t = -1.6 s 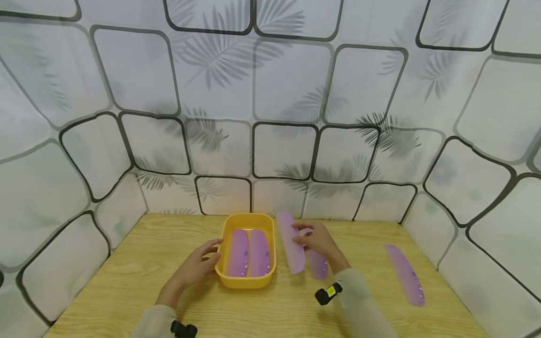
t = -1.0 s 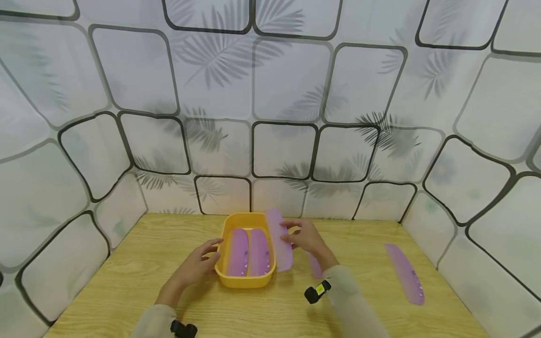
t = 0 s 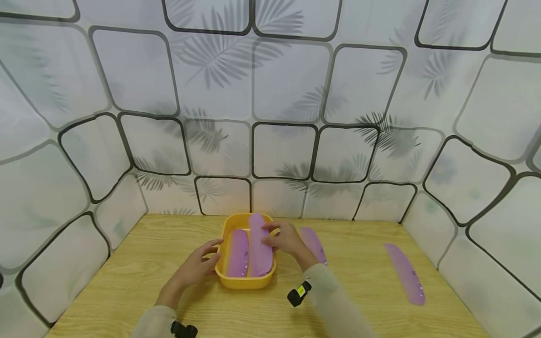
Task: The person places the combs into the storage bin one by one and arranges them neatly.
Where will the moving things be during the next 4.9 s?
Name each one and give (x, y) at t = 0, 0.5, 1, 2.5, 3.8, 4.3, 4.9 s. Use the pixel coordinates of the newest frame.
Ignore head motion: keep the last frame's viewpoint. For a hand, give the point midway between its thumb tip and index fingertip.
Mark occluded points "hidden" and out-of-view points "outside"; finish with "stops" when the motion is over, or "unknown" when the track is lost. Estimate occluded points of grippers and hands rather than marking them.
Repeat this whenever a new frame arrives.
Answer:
translucent purple comb: (260, 244) (255, 247) (248, 250) (240, 253) stops
translucent purple comb: (314, 248) (314, 248) (314, 248) (314, 248) (314, 248) (313, 251) (305, 254)
right hand: (262, 235) (256, 238) (249, 241) (274, 233) (316, 248) (316, 253) (315, 256)

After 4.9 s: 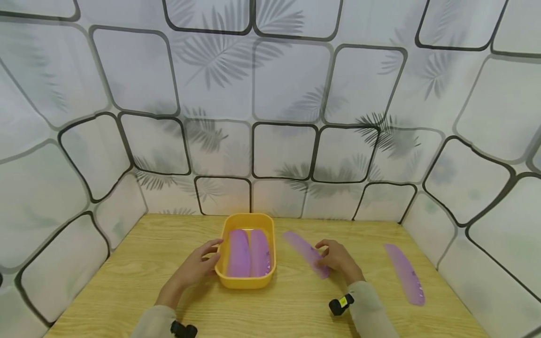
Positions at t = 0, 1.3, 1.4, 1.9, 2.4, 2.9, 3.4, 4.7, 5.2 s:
translucent purple comb: (307, 253) (310, 255) (312, 255) (312, 254) (311, 247) (302, 242) (291, 238) (266, 245) (260, 249)
right hand: (315, 256) (313, 255) (314, 254) (316, 252) (314, 245) (306, 239) (294, 236) (268, 240) (262, 242)

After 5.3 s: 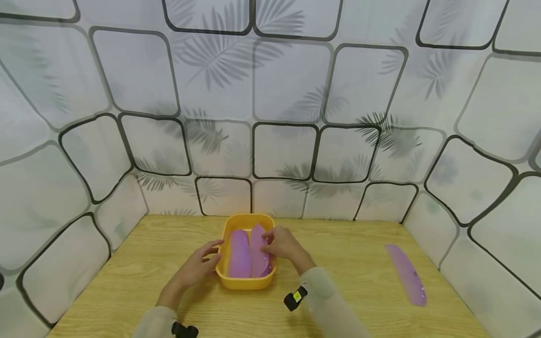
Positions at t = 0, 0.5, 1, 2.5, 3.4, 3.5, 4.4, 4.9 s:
right hand: (261, 243) (260, 247) (261, 245) (336, 241) (383, 247) (387, 248) (403, 261) (400, 265)

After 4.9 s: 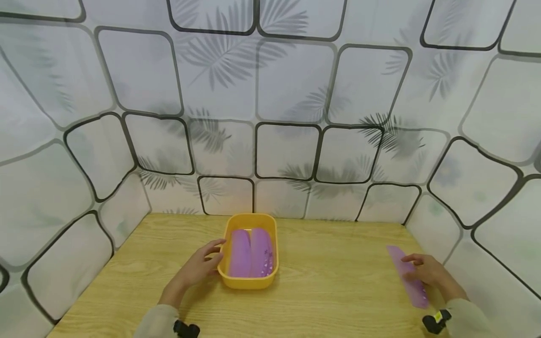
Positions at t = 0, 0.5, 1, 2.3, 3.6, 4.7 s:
translucent purple comb: (408, 276) (409, 277) (402, 274) (344, 250) (295, 240) (268, 243)
right hand: (403, 267) (405, 268) (400, 260) (344, 239) (295, 229) (269, 231)

